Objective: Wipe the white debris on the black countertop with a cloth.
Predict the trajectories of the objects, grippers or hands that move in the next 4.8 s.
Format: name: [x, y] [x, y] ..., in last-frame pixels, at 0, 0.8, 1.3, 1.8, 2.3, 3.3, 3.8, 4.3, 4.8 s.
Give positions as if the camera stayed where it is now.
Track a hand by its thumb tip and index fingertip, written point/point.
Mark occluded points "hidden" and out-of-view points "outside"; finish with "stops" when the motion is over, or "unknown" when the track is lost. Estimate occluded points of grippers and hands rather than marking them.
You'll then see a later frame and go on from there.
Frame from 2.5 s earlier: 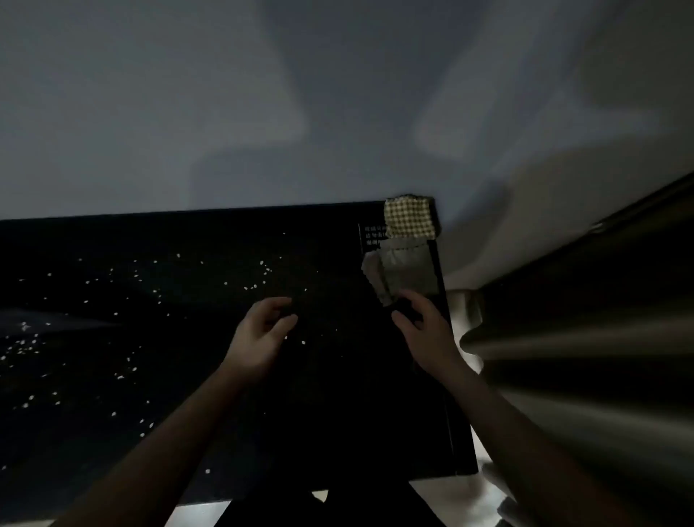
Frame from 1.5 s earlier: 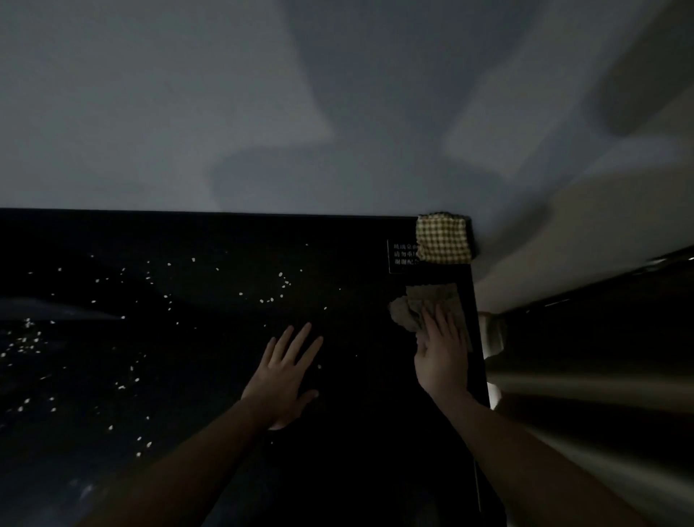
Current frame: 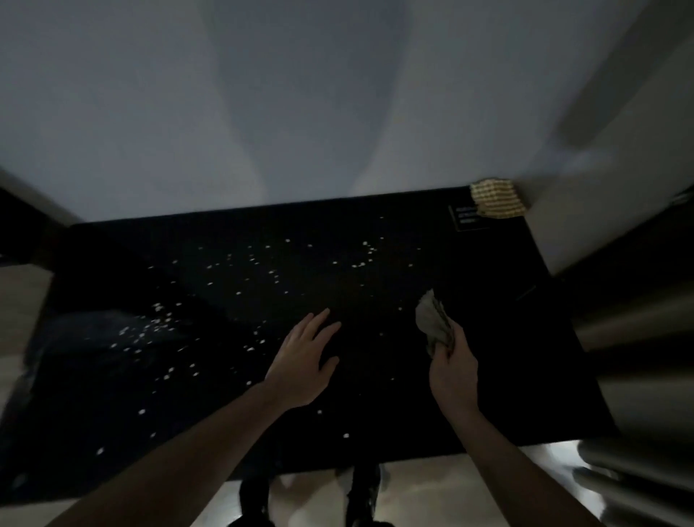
gray cleaning cloth: [434, 321] [157, 378] [187, 414] [141, 435] [51, 406] [133, 420] [36, 383] [165, 384] [98, 374]
left hand: [337, 355]/[340, 319] [25, 429]/[13, 399] [19, 423]/outside [2, 423]/outside outside outside outside/[4, 398] outside outside
right hand: [441, 341]/[443, 315] [161, 395]/[158, 372] [195, 446]/[203, 403] [122, 463]/[151, 433] [43, 431]/[60, 397] [116, 439]/[149, 406] [25, 402]/[46, 367] [156, 412]/[177, 377] [81, 401]/[106, 362]

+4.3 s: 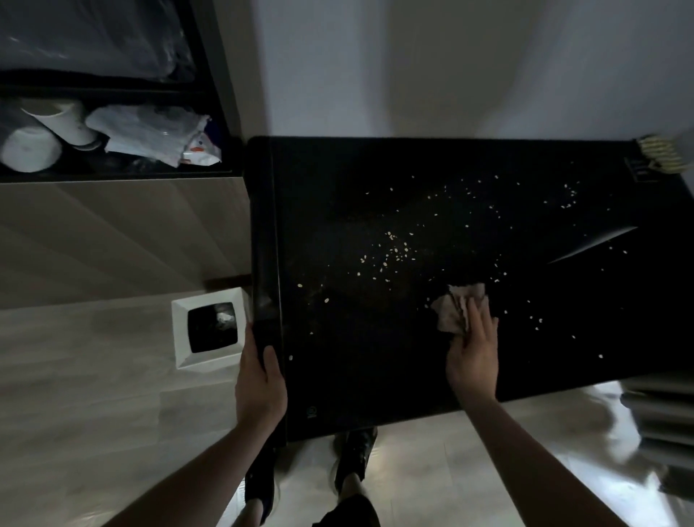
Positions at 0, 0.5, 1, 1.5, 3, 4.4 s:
gray cleaning cloth: [460, 308] [367, 299] [406, 275] [458, 290] [386, 263] [350, 256]
right hand: [460, 333]/[473, 300] [355, 327]/[368, 288] [420, 312]/[422, 263] [438, 306]/[460, 279] [381, 288]/[394, 259] [357, 281]/[363, 244]

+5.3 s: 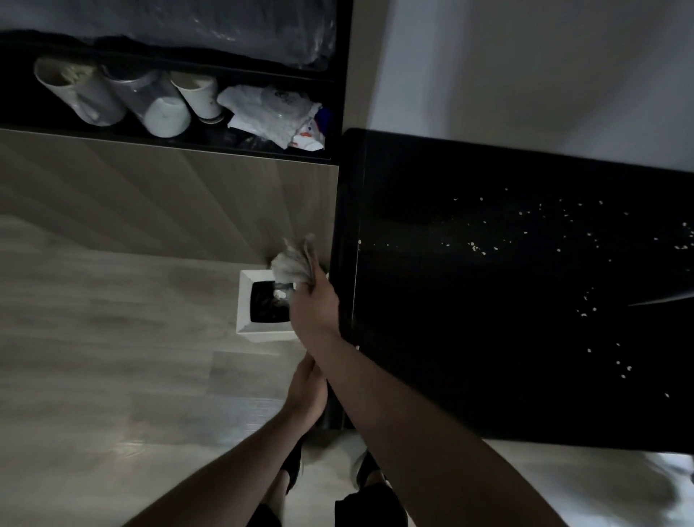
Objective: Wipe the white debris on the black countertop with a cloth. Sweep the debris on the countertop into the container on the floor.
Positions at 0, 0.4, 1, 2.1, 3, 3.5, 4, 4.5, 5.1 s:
gray cleaning cloth: [295, 264] [397, 254] [392, 319] [526, 244] [450, 228] [419, 245] [333, 284] stops
left hand: [323, 365]/[332, 380] [324, 344]/[322, 324] [325, 338]/[325, 317] [344, 311]/[328, 287] [344, 310]/[322, 289] [344, 308]/[330, 285] [246, 320]/[233, 312] [255, 314]/[245, 313] [246, 317]/[232, 311]
right hand: [302, 284]/[311, 243] [402, 279]/[417, 238] [387, 346]/[407, 305] [525, 262]/[541, 236] [458, 260]/[470, 212] [422, 267]/[429, 230] [339, 308]/[327, 274] [329, 309]/[324, 281] [333, 311]/[324, 281]

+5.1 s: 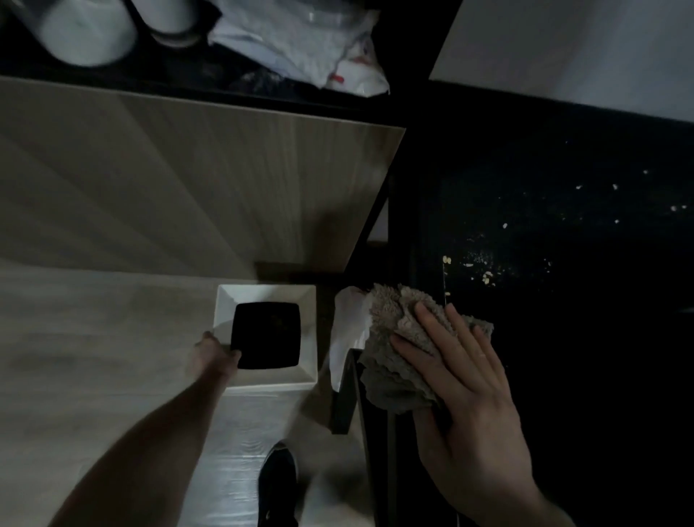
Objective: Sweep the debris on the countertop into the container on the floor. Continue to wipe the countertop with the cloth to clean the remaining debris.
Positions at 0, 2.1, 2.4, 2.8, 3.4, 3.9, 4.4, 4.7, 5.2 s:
gray cleaning cloth: [413, 346] [411, 346] [470, 334] [562, 255] [444, 252] [430, 261] [385, 234] [639, 250] [504, 207]
left hand: [237, 358]/[216, 350] [266, 359]/[258, 370] [244, 368]/[220, 358] [297, 325]/[284, 314] [447, 432]/[416, 350] [423, 486]/[395, 393] [433, 520]/[393, 427] [496, 466]/[382, 372] [465, 452]/[367, 375]
right hand: [418, 393]/[395, 333] [411, 392]/[392, 335] [491, 378]/[480, 328] [567, 293]/[570, 243] [477, 298]/[473, 218] [435, 299]/[437, 238] [401, 277]/[403, 200] [664, 301]/[655, 230] [516, 249]/[513, 189]

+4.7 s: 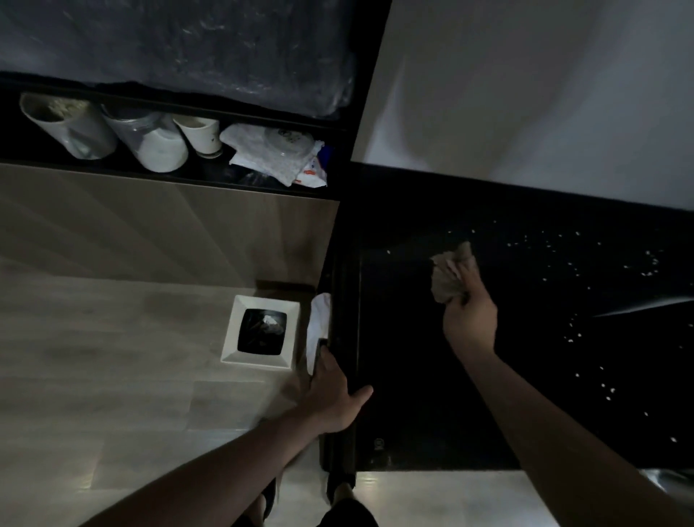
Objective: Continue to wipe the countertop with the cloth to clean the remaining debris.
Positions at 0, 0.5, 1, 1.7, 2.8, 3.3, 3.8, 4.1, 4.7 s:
gray cleaning cloth: [451, 274] [397, 247] [355, 263] [400, 303] [656, 356] [587, 342] [605, 326] [686, 425] [506, 331]
left hand: [373, 382]/[325, 342] [368, 383]/[318, 345] [370, 383]/[319, 343] [347, 393]/[330, 346] [424, 405]/[393, 325] [423, 408]/[397, 323] stops
right hand: [460, 300]/[460, 264] [402, 272]/[403, 236] [370, 283]/[360, 247] [395, 328]/[401, 290] [653, 381]/[678, 340] [571, 360]/[584, 335] [601, 353]/[615, 316] [686, 454]/[683, 420] [501, 359]/[505, 323]

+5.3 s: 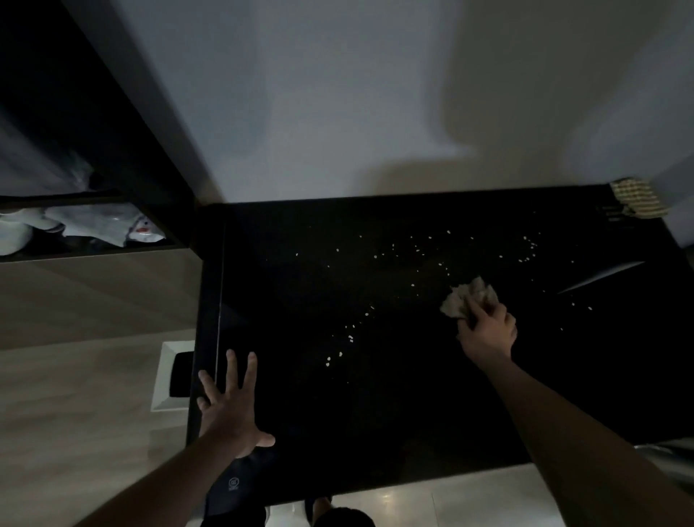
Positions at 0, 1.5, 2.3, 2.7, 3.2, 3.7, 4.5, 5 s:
gray cleaning cloth: [470, 300] [351, 342] [147, 333] [237, 302] [316, 286] [133, 332] [470, 264] [493, 240]
left hand: [274, 439]/[250, 352] [253, 424]/[228, 366] [198, 458]/[199, 427] [203, 441]/[192, 402] [212, 412]/[189, 371] [198, 439]/[197, 408] [291, 350]/[266, 300] [297, 356]/[272, 292]
right hand: [461, 323]/[470, 300] [331, 360]/[355, 339] [168, 350]/[146, 328] [248, 323]/[241, 297] [316, 308]/[315, 282] [153, 344]/[134, 323] [473, 281]/[472, 261] [481, 255]/[492, 239]

